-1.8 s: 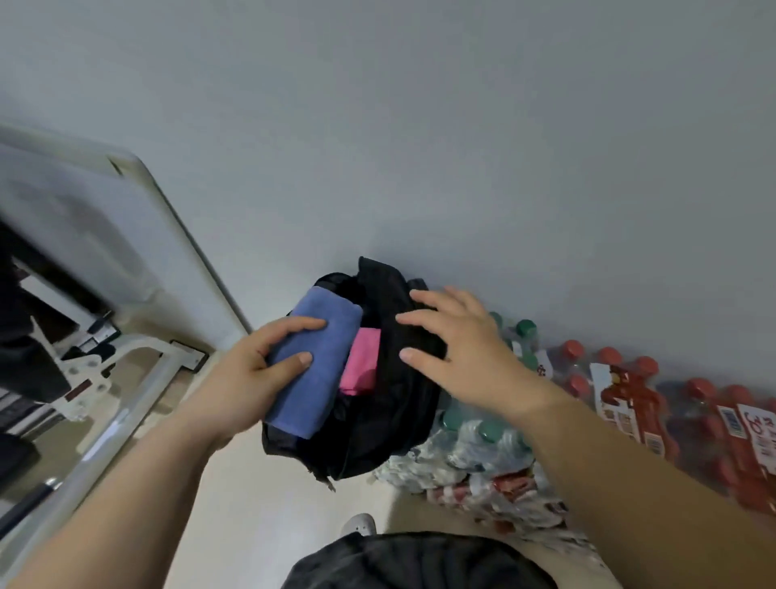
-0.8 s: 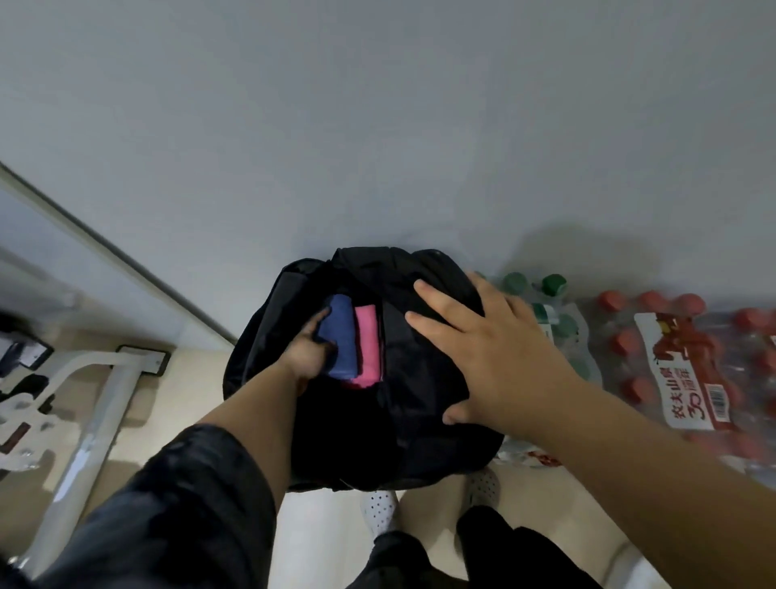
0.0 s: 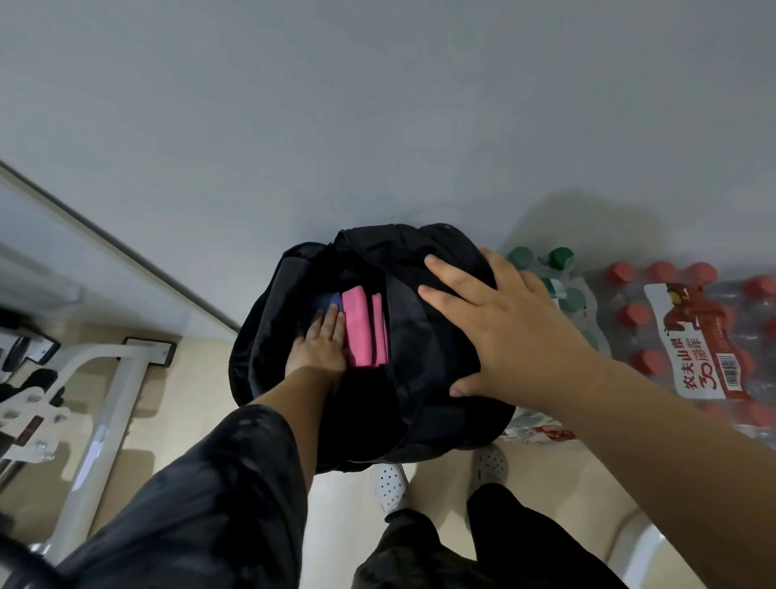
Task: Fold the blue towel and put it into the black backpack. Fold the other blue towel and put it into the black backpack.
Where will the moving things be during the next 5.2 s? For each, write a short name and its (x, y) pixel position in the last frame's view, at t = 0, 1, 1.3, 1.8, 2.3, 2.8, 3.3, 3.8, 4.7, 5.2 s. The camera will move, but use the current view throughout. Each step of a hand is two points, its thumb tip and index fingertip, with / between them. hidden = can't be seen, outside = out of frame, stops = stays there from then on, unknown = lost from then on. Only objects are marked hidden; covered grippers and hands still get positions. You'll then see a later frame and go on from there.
blue towel: (325, 308) (359, 348) stops
blue towel: outside outside outside outside outside outside outside (668, 448) (729, 462) (667, 358)
left hand: (338, 342)/(337, 309) (700, 355)/(658, 299) outside outside outside outside outside outside (744, 455)/(740, 488) (704, 252)/(696, 261)
right hand: (443, 396)/(421, 282) (695, 373)/(681, 301) outside outside outside outside outside outside outside outside

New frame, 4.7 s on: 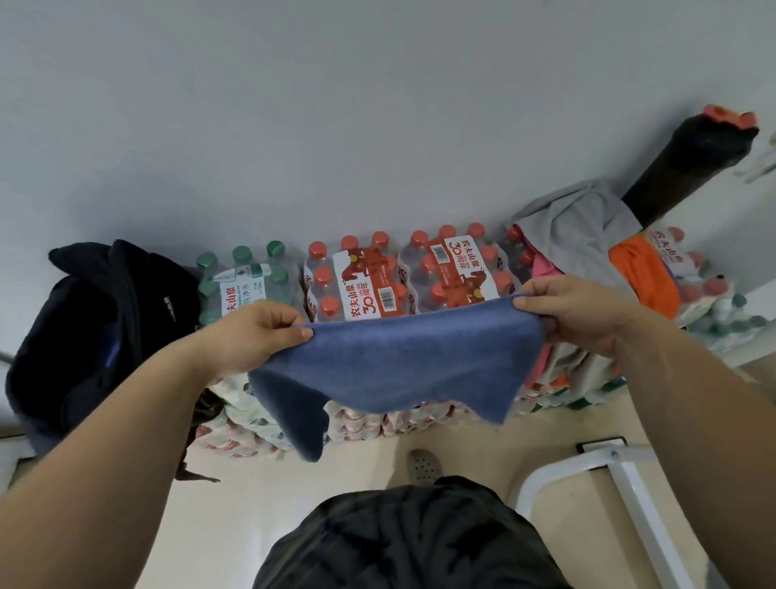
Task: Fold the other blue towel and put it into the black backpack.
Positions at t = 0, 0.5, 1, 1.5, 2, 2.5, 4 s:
blue towel: (400, 362) (398, 304) (393, 303) (396, 305) (393, 305) (408, 291) (417, 300)
left hand: (311, 333)/(289, 351) (349, 220)/(344, 227) (388, 267)/(356, 244) (389, 269)/(359, 238) (271, 348)/(254, 343) (287, 329)/(281, 330) (343, 303)/(329, 294)
right hand: (513, 302)/(513, 310) (491, 198)/(492, 203) (425, 284)/(432, 241) (438, 277)/(446, 238) (378, 293)/(372, 253) (311, 309)/(309, 288) (387, 265)/(386, 264)

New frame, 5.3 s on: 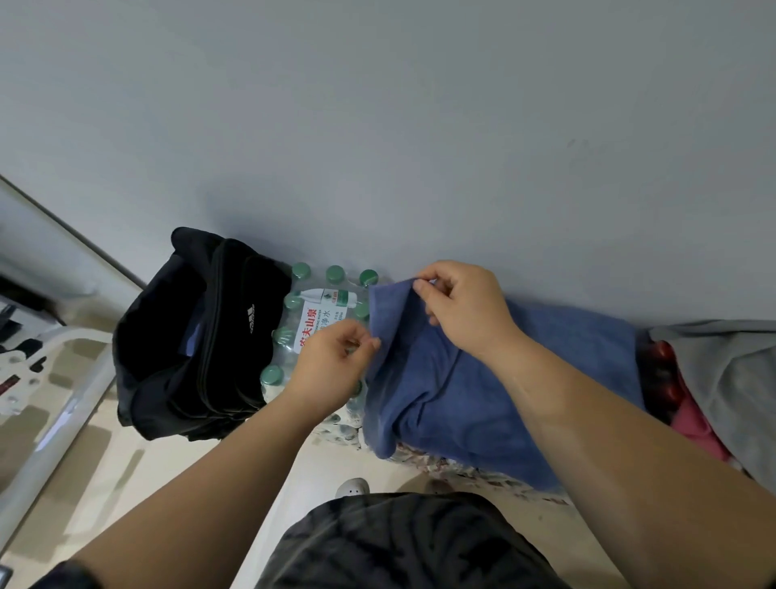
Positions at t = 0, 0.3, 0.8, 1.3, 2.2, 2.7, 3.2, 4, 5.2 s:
blue towel: (491, 383) (493, 378) (499, 377) (418, 376) (431, 380) (539, 387) (536, 389) (531, 388) (382, 359)
left hand: (373, 340)/(368, 351) (362, 301)/(361, 306) (395, 343)/(379, 329) (286, 348)/(274, 362) (367, 404)/(382, 352) (575, 454)/(573, 385) (603, 453)/(595, 396) (434, 419)/(412, 428) (263, 387)/(280, 369)
right hand: (421, 281)/(417, 290) (388, 268)/(395, 288) (402, 272)/(400, 285) (338, 220)/(331, 237) (415, 263)/(405, 264) (568, 292)/(579, 285) (589, 350)/(570, 306) (457, 358)/(453, 326) (276, 315)/(295, 293)

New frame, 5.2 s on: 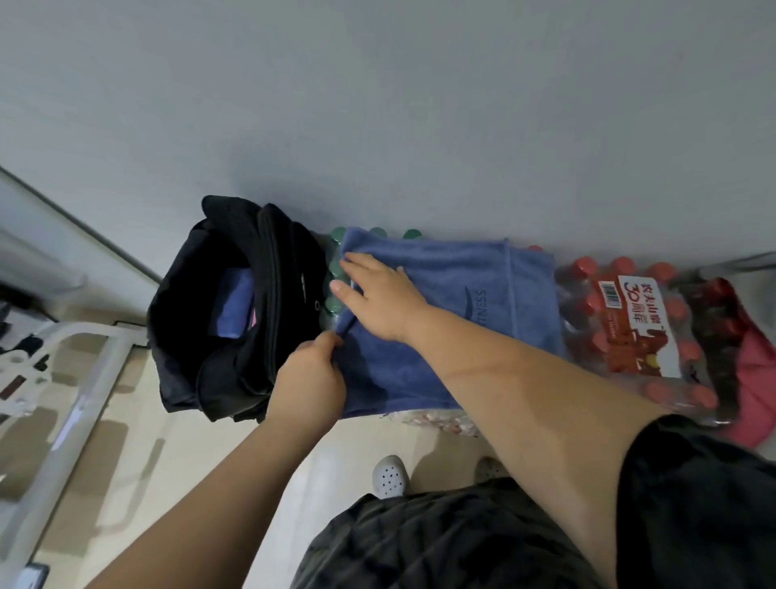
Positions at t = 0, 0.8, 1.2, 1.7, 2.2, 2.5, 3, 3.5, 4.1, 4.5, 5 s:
blue towel: (446, 318) (442, 314) (453, 316) (502, 314) (487, 320) (486, 318) (463, 330) (467, 329) (470, 366) (509, 377) (474, 409)
left hand: (326, 357)/(339, 338) (526, 365)/(502, 378) (510, 380)/(505, 387) (534, 369)/(534, 368) (553, 382)/(552, 379) (568, 384)/(569, 388) (402, 266)/(392, 236) (387, 266)/(372, 263) (344, 290)/(334, 295) (384, 323)/(362, 304) (344, 314)/(347, 307)
right hand: (334, 281)/(343, 258) (508, 291)/(500, 272) (499, 294)/(496, 259) (562, 245)/(547, 224) (559, 282)/(549, 255) (551, 302)/(557, 305) (543, 262)/(537, 259) (564, 274)/(571, 268) (635, 330)/(645, 322) (687, 361)/(696, 351) (615, 334)/(609, 333)

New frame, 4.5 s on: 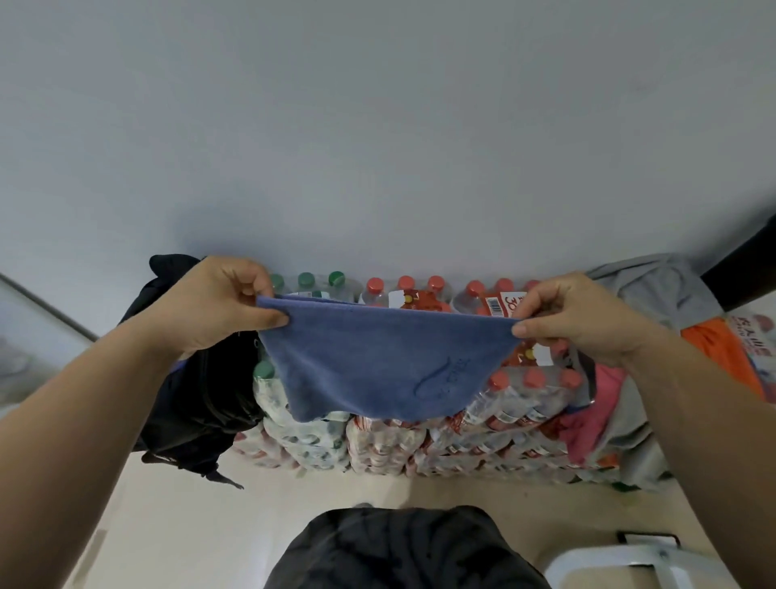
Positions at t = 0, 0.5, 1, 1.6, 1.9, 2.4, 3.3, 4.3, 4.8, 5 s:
blue towel: (386, 358) (374, 397) (368, 349) (358, 294) (360, 316) (361, 324) (354, 327) (356, 328) (385, 310) (427, 317)
left hand: (285, 325)/(267, 312) (263, 330)/(264, 324) (286, 295)/(287, 293) (284, 258)/(284, 252) (264, 334)/(269, 334) (274, 354)/(274, 353) (312, 318)/(308, 289) (299, 329)/(311, 298) (358, 291)/(359, 259) (409, 308)/(414, 283)
right hand: (513, 333)/(518, 325) (475, 325)/(471, 325) (446, 298)/(441, 294) (441, 253)/(439, 247) (454, 332)/(446, 320) (436, 362)/(446, 362) (382, 318)/(403, 287) (348, 326)/(363, 294) (404, 310)/(411, 300) (444, 303)/(436, 297)

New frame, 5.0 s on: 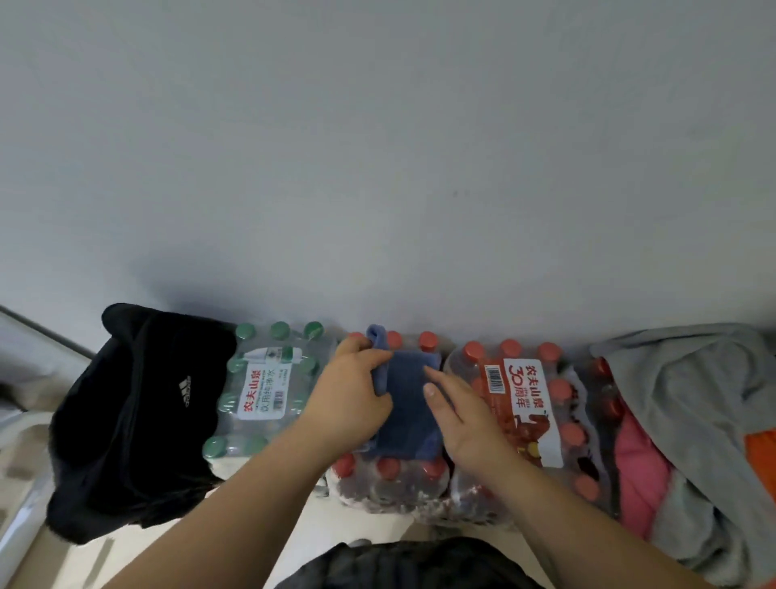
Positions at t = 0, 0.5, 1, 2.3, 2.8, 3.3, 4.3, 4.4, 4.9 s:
blue towel: (403, 401) (401, 400) (395, 400) (390, 418) (387, 365) (387, 380) (410, 387) (401, 391) (262, 401)
left hand: (379, 392)/(390, 357) (381, 393)/(383, 359) (447, 410)/(423, 357) (371, 422)/(371, 357) (366, 351)/(360, 339) (376, 441)/(364, 375) (408, 392)/(394, 353) (403, 399)/(395, 356) (265, 403)/(265, 320)
right hand: (424, 387)/(420, 368) (421, 397)/(411, 393) (437, 396)/(433, 375) (405, 412)/(393, 336) (406, 358)/(410, 333) (405, 425)/(405, 364) (419, 396)/(417, 345) (417, 398)/(406, 348) (292, 356)/(288, 311)

